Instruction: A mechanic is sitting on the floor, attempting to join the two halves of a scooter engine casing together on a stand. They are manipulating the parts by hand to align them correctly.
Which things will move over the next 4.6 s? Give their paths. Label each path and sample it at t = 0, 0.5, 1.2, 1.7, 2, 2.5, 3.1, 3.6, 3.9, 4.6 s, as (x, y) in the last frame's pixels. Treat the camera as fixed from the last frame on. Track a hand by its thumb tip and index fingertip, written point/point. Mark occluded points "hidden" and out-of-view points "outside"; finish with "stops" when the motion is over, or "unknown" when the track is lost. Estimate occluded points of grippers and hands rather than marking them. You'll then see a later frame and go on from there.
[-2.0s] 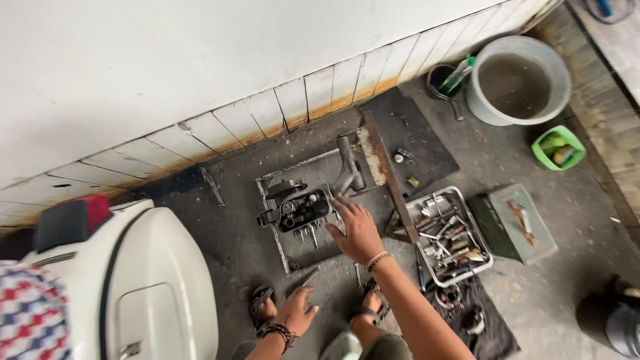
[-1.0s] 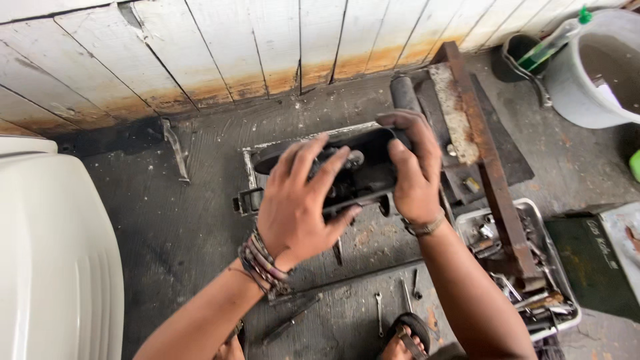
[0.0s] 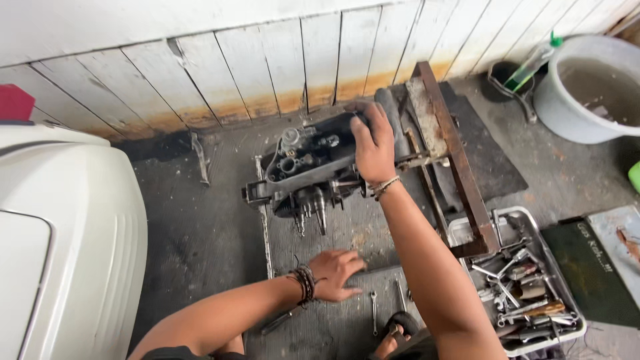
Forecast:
left hand: (362, 298)/(362, 278) (339, 234)/(333, 209) (322, 221)/(318, 230) (547, 328)/(552, 286) outside outside outside outside outside outside
right hand: (357, 118)/(347, 110) (356, 121)/(345, 113) (359, 168)/(367, 135) (578, 344)/(580, 304) outside outside outside outside outside outside

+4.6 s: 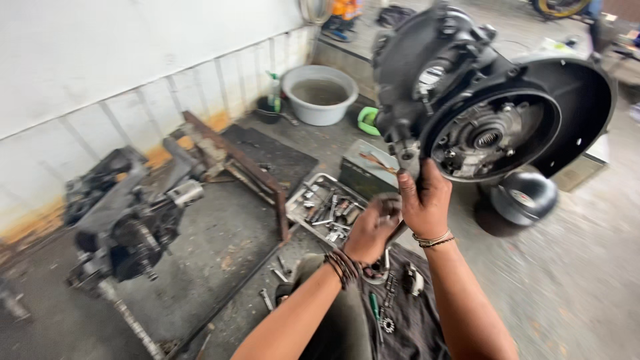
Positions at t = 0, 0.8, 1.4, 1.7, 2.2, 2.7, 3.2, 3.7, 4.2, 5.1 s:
engine casing half with round flywheel housing and kick-start lever: (485, 110) (192, 171) (174, 307) (171, 327) (201, 311) (237, 284) (221, 288) (209, 282) (201, 283) (204, 286)
left hand: (399, 219)/(402, 204) (34, 281)/(85, 245) outside outside outside outside/(244, 346) (202, 357)/(233, 347) (187, 341)/(217, 336) (177, 338)/(205, 336) (186, 338)/(213, 339)
right hand: (407, 175)/(412, 177) (204, 269)/(204, 251) (234, 349)/(225, 337) outside/(235, 347) (250, 355)/(254, 336) (272, 322)/(276, 310) (244, 316)/(247, 303) (229, 304)/(231, 294) (218, 303)/(218, 295) (220, 304)/(224, 295)

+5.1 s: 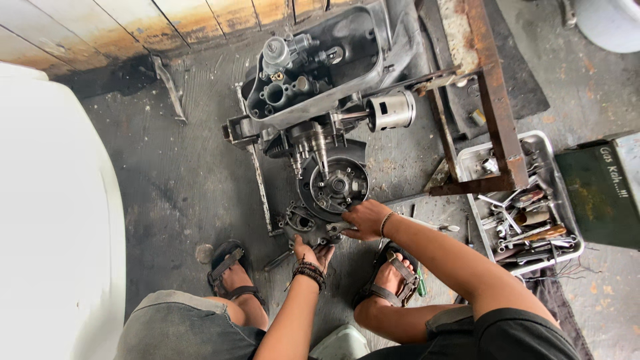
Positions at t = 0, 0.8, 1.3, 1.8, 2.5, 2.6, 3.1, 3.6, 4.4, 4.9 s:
silver piston on connecting rod: (390, 111) (390, 111) (389, 122) (387, 104) (394, 95) (393, 95) (392, 95) (394, 96) (395, 98) (396, 103)
left hand: (297, 234)/(315, 242) (299, 168)/(301, 168) (319, 176)/(311, 169) (314, 144)/(311, 157) (290, 134)/(323, 148) (290, 132)/(329, 144) (291, 126)/(324, 136) (294, 125)/(333, 128) (306, 123)/(317, 125) (304, 127)/(311, 129)
right hand: (343, 238)/(348, 225) (397, 162)/(409, 150) (409, 139)/(422, 134) (394, 101)/(391, 111) (394, 89)/(403, 95) (395, 88)/(401, 97) (395, 86)/(408, 90) (392, 84)/(396, 93) (394, 89)/(406, 96) (390, 91)/(404, 97)

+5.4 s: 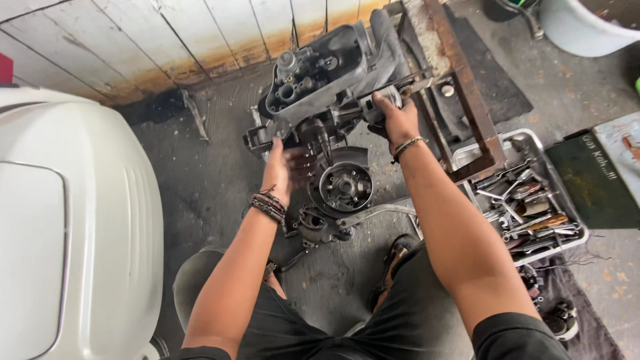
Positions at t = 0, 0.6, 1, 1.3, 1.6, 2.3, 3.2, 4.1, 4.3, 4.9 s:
left hand: (272, 140)/(308, 153) (246, 147)/(275, 153) (266, 151)/(288, 157) (293, 156)/(306, 166) (332, 169)/(333, 177) (346, 200)/(338, 197) (352, 198)/(344, 194) (353, 208)/(347, 204) (365, 214)/(362, 213) (372, 190)/(368, 185)
right hand: (373, 93)/(390, 99) (375, 101)/(397, 101) (388, 120)/(394, 121) (389, 148)/(395, 147) (412, 202)/(423, 209) (382, 245)/(386, 246) (398, 232)/(399, 236) (416, 215)/(415, 218) (388, 223)/(390, 224) (364, 206)/(363, 199)

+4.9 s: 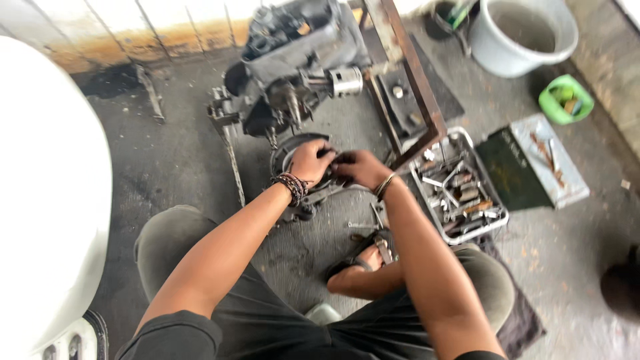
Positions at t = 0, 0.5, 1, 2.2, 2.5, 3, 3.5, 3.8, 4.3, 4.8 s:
small metal bolt with nut: hidden (277, 21) (260, 8) (261, 18) (259, 23) stops
left hand: (342, 155)/(338, 153) (270, 5)/outside outside (269, 28)/(266, 25) (266, 27)/(267, 32) (267, 27)/(268, 36) (268, 30)/(271, 37) (270, 24)/(269, 37) (266, 28)/(272, 37) (268, 24)/(264, 37)
right hand: (334, 172)/(332, 169) (282, 39)/(283, 34) (268, 25)/(267, 20) (261, 13)/(253, 8) (258, 21)/(257, 18) (257, 27)/(267, 19) (255, 20)/(262, 26) (258, 28)/(272, 27) (258, 19)/(264, 20) (258, 26)/(270, 23)

